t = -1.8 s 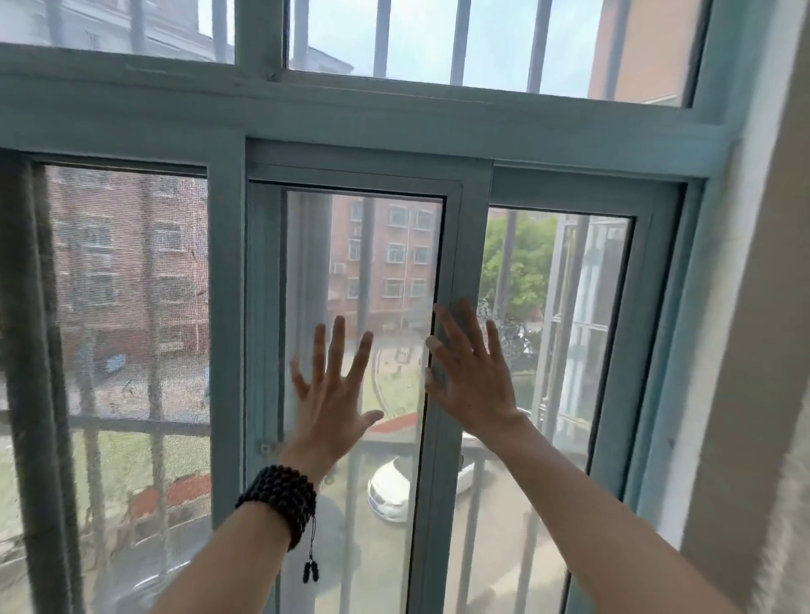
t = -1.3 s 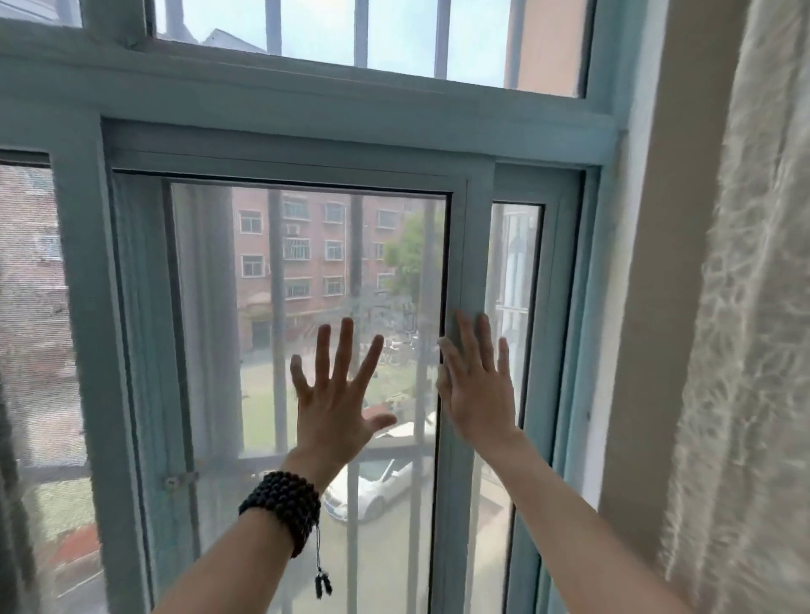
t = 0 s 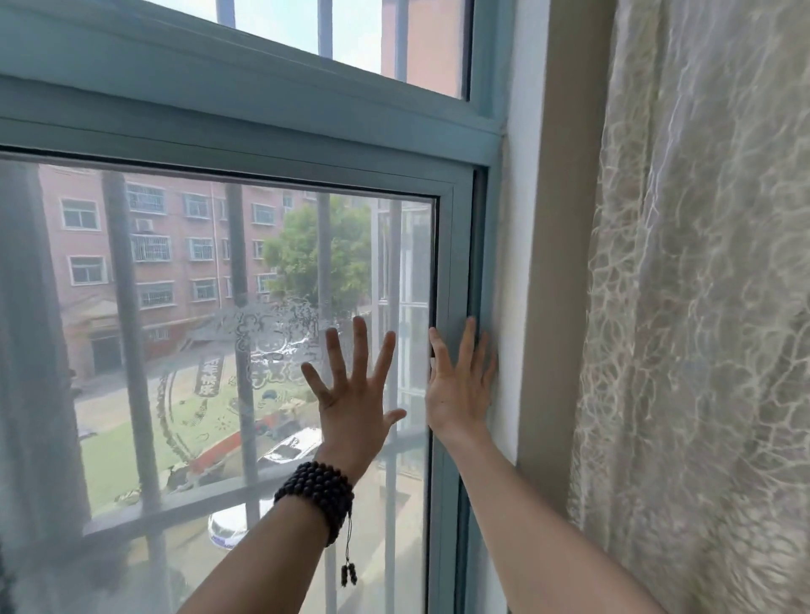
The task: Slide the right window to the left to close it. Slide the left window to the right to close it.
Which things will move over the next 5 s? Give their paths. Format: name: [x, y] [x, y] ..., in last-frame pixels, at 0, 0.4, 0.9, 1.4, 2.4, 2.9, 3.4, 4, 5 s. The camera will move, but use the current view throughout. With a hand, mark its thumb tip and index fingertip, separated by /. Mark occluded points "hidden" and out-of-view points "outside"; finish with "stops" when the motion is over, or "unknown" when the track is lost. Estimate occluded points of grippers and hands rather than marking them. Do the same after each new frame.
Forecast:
teal-framed sliding glass window sash: [240, 418] [233, 415] [213, 451] [213, 451] [213, 451] hidden hidden hidden hidden
left hand: [406, 414]/[378, 333] [404, 412]/[381, 335] [350, 423]/[344, 348] [236, 424]/[227, 336] unknown
right hand: [440, 373]/[436, 324] [443, 371]/[442, 326] [407, 382]/[418, 327] [297, 388]/[311, 317] unknown

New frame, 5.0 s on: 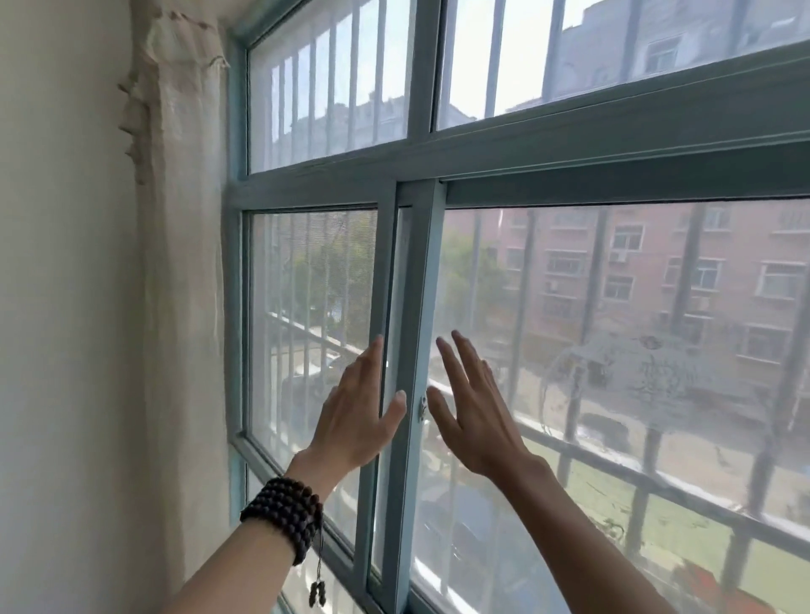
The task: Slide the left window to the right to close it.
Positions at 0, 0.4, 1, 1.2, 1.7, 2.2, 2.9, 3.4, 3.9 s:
teal-framed sliding glass window sash: [319, 361] [319, 361] [319, 361] [332, 356] [335, 356] [344, 363] [392, 378] [430, 394] [452, 390]
left hand: [403, 390]/[377, 333] [398, 375]/[379, 331] [420, 362]/[397, 332] [423, 365]/[399, 336] [419, 368]/[397, 345] [423, 379]/[412, 353] [453, 398]/[462, 364] [503, 395]/[496, 349] [583, 403]/[568, 321]
right hand: [431, 386]/[441, 337] [427, 348]/[427, 313] [416, 340]/[408, 310] [411, 334]/[403, 308] [410, 331]/[403, 313] [421, 333]/[415, 316] [468, 350]/[463, 330] [533, 367]/[530, 345] [611, 386]/[619, 367]

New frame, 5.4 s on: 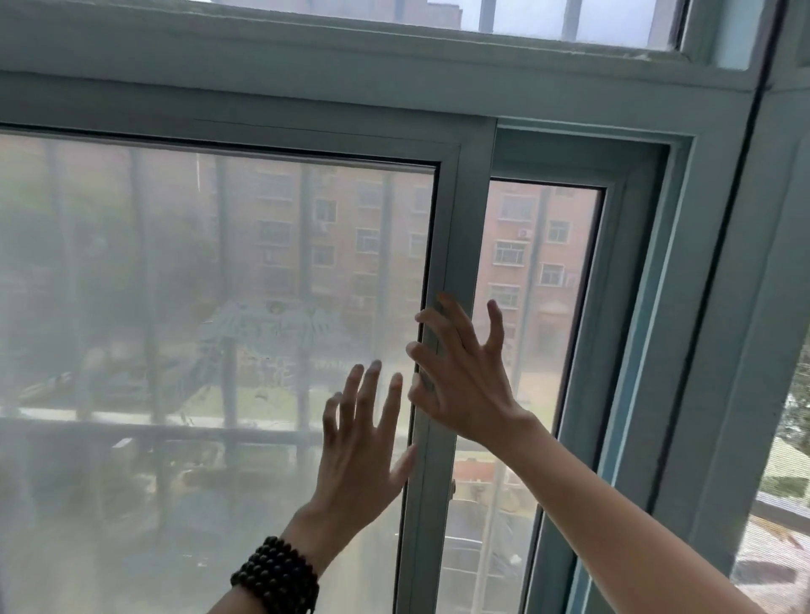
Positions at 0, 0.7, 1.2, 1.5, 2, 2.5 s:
teal-framed sliding glass window sash: [196, 405] [261, 425] [321, 417] [335, 416] [328, 422] [336, 437]
left hand: [421, 446]/[395, 374] [494, 508]/[472, 418] [548, 511]/[536, 425] [572, 511]/[552, 427] [565, 513]/[553, 428] [573, 509]/[560, 425]
right hand: [423, 369]/[420, 351] [494, 378]/[489, 357] [552, 392]/[554, 364] [576, 391]/[575, 365] [576, 396]/[573, 369] [667, 429]/[649, 377]

